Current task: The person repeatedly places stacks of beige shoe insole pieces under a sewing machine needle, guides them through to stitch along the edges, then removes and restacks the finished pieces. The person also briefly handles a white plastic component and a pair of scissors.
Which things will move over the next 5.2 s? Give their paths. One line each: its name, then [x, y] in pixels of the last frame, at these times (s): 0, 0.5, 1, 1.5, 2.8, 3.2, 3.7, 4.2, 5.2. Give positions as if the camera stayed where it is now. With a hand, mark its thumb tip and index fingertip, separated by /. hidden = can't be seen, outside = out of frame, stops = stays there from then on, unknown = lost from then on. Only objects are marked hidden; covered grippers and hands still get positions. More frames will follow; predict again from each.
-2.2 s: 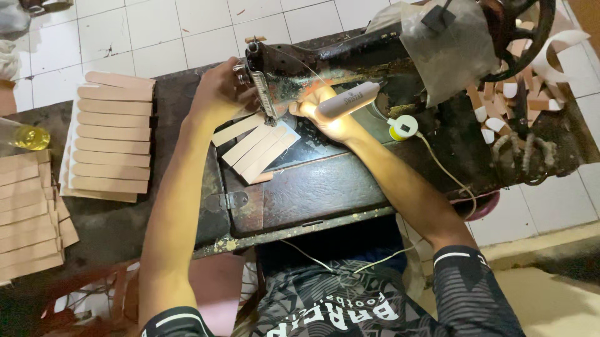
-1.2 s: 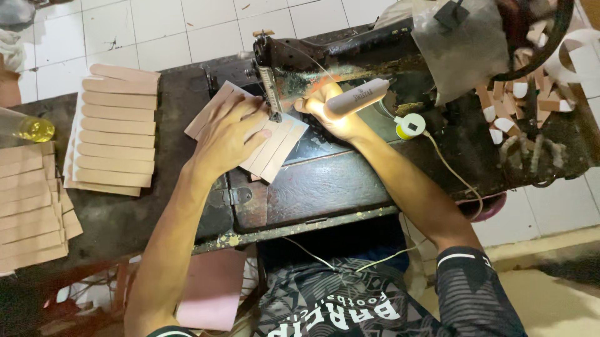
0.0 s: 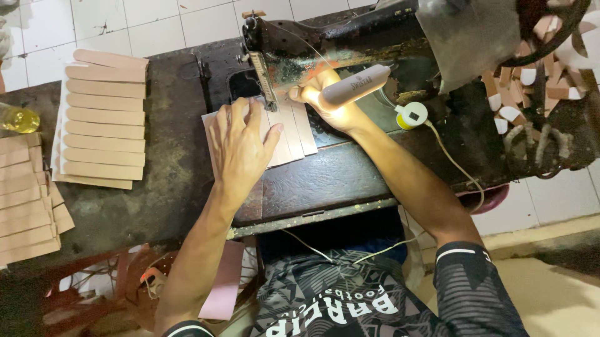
row of beige strips joined on white backing: [262, 136] [262, 135] [298, 133] [302, 133] [303, 126] [301, 125] [301, 123] [300, 120] [280, 93]
left hand: [280, 129]/[256, 101] [269, 126]/[259, 104] [280, 142]/[282, 143] [276, 128]/[265, 91] [274, 123]/[265, 94] [272, 124]/[267, 95] [270, 119]/[269, 96] [268, 113]/[269, 94] [258, 113]/[265, 96]
right hand: [295, 92]/[303, 97] [297, 92]/[295, 85] [304, 88]/[316, 99] [300, 85]/[321, 98] [302, 82]/[310, 95] [300, 81]/[302, 93] [304, 85]/[310, 97] [302, 85]/[314, 97] [305, 85]/[318, 99]

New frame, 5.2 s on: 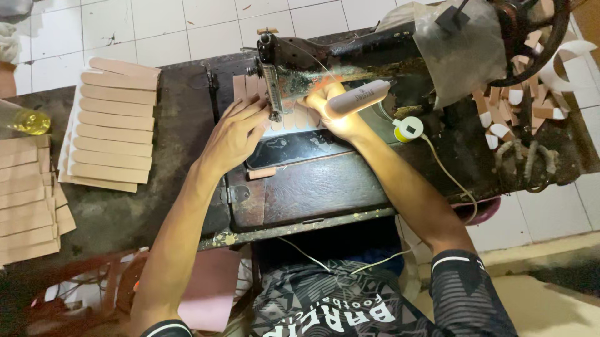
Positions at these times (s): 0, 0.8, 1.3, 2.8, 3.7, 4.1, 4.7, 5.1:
row of beige strips joined on white backing: [284, 105] [256, 112] [252, 118] [276, 145] [282, 141] [282, 144] [302, 137] [303, 134]
left hand: [263, 123]/[270, 107] [270, 128]/[266, 110] [280, 142]/[263, 121] [277, 144]/[266, 117] [283, 139]/[266, 115] [259, 139]/[252, 128] [273, 138]/[272, 105] [273, 134]/[272, 106]
right hand: [308, 99]/[320, 112] [302, 102]/[300, 103] [302, 102]/[300, 102] [304, 104]/[297, 98] [300, 103]/[304, 106] [303, 100]/[315, 111] [305, 99]/[312, 109] [306, 101]/[317, 114]

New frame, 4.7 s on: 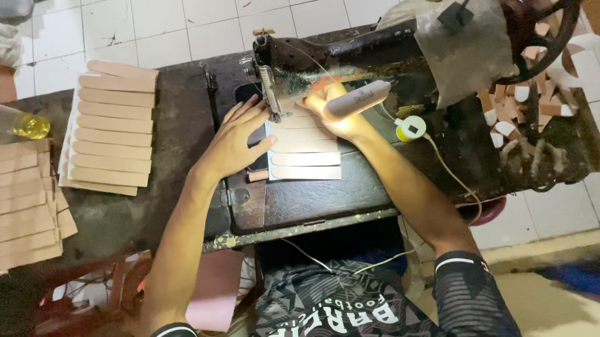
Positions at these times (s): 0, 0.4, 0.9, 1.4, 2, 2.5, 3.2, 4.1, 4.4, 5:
row of beige strips joined on white backing: [302, 138] [303, 135] [303, 132] [305, 127] [304, 128] [302, 123] [302, 120] [267, 104] [255, 108] [248, 122]
left hand: [272, 140]/[271, 106] [272, 135]/[271, 107] [270, 132]/[271, 106] [276, 138]/[270, 109] [275, 137]/[271, 109] [273, 133]/[271, 109] [273, 129]/[272, 107] [267, 125]/[270, 109] [268, 128]/[266, 110] [275, 138]/[260, 117]
right hand: [304, 99]/[312, 109] [306, 101]/[317, 114] [305, 101]/[301, 107] [308, 99]/[319, 113] [306, 97]/[317, 110] [307, 99]/[319, 113] [304, 98]/[312, 107] [305, 102]/[314, 114] [302, 101]/[304, 106] [301, 100]/[298, 100]

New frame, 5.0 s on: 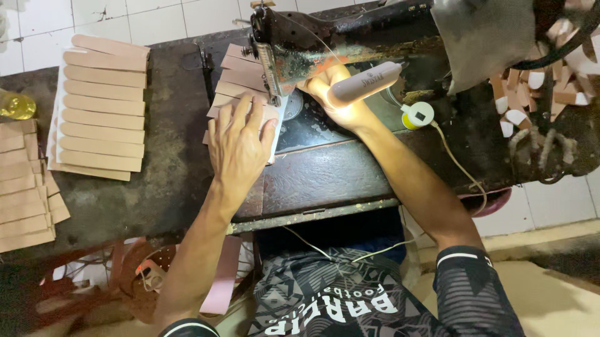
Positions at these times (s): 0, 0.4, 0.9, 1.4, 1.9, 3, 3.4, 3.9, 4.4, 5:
row of beige strips joined on white backing: [246, 105] [255, 114] [260, 129] [273, 133] [284, 129] [287, 125] [286, 127] [301, 112] stops
left hand: [274, 122]/[259, 100] [287, 137]/[260, 113] [260, 89]/[247, 45] [263, 121]/[264, 96] [280, 128]/[261, 100] [281, 122]/[263, 96] [279, 121]/[264, 92] [279, 124]/[264, 99] [280, 129]/[269, 92] [279, 124]/[269, 90]
right hand: [302, 82]/[299, 82] [304, 84]/[307, 87] [302, 84]/[304, 83] [303, 85]/[302, 85] [301, 85]/[297, 81] [302, 84]/[294, 73] [303, 84]/[295, 72] [308, 83]/[310, 93] [311, 80]/[325, 97] [308, 84]/[313, 95]

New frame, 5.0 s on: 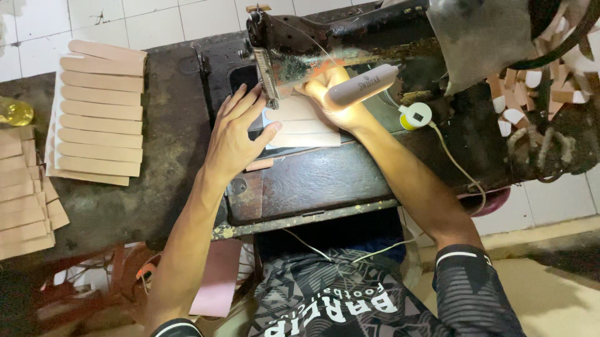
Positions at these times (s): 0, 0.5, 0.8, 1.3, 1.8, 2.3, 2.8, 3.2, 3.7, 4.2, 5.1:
row of beige strips joined on white backing: [300, 111] [301, 108] [301, 101] [301, 103] [301, 95] [301, 94] [301, 92] [254, 92] [249, 91] [244, 99] [284, 140]
left hand: [277, 126]/[266, 92] [277, 128]/[266, 92] [276, 127]/[267, 92] [273, 126]/[267, 93] [274, 122]/[267, 89] [274, 118]/[266, 87] [274, 117]/[266, 85] [264, 113]/[257, 108] [262, 109]/[266, 92] [269, 120]/[260, 103] [265, 110]/[257, 91]
right hand: [305, 86]/[311, 97] [307, 85]/[313, 97] [307, 80]/[318, 95] [309, 77]/[321, 94] [306, 79]/[310, 88] [304, 81]/[312, 95] [305, 80]/[316, 94] [307, 80]/[321, 97] [306, 83]/[296, 78] [301, 81]/[299, 84] [305, 84]/[298, 78]

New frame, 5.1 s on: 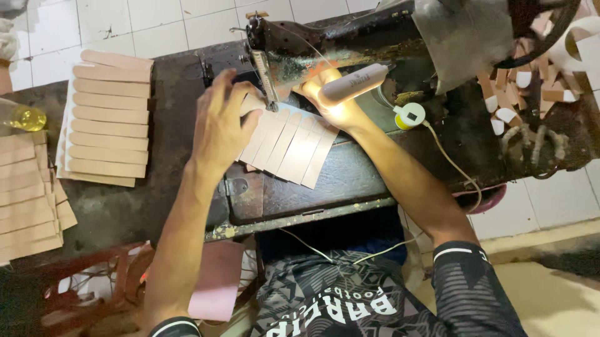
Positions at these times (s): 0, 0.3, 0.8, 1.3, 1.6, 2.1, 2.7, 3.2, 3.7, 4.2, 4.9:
row of beige strips joined on white backing: [283, 140] [285, 140] [293, 131] [294, 127] [291, 128] [291, 129] [300, 106] [299, 102] stops
left hand: [264, 112]/[257, 93] [268, 132]/[262, 107] [279, 133]/[261, 108] [281, 131]/[261, 107] [282, 126]/[260, 104] [284, 131]/[261, 109] [277, 128]/[267, 97] [271, 119]/[269, 96] stops
right hand: [302, 87]/[296, 82] [302, 86]/[304, 94] [301, 89]/[296, 90] [302, 87]/[299, 81] [300, 88]/[292, 87] [301, 88]/[294, 82] [303, 87]/[316, 103] [299, 87]/[306, 98] [300, 87]/[292, 79] [303, 82]/[317, 101] [301, 83]/[296, 86]

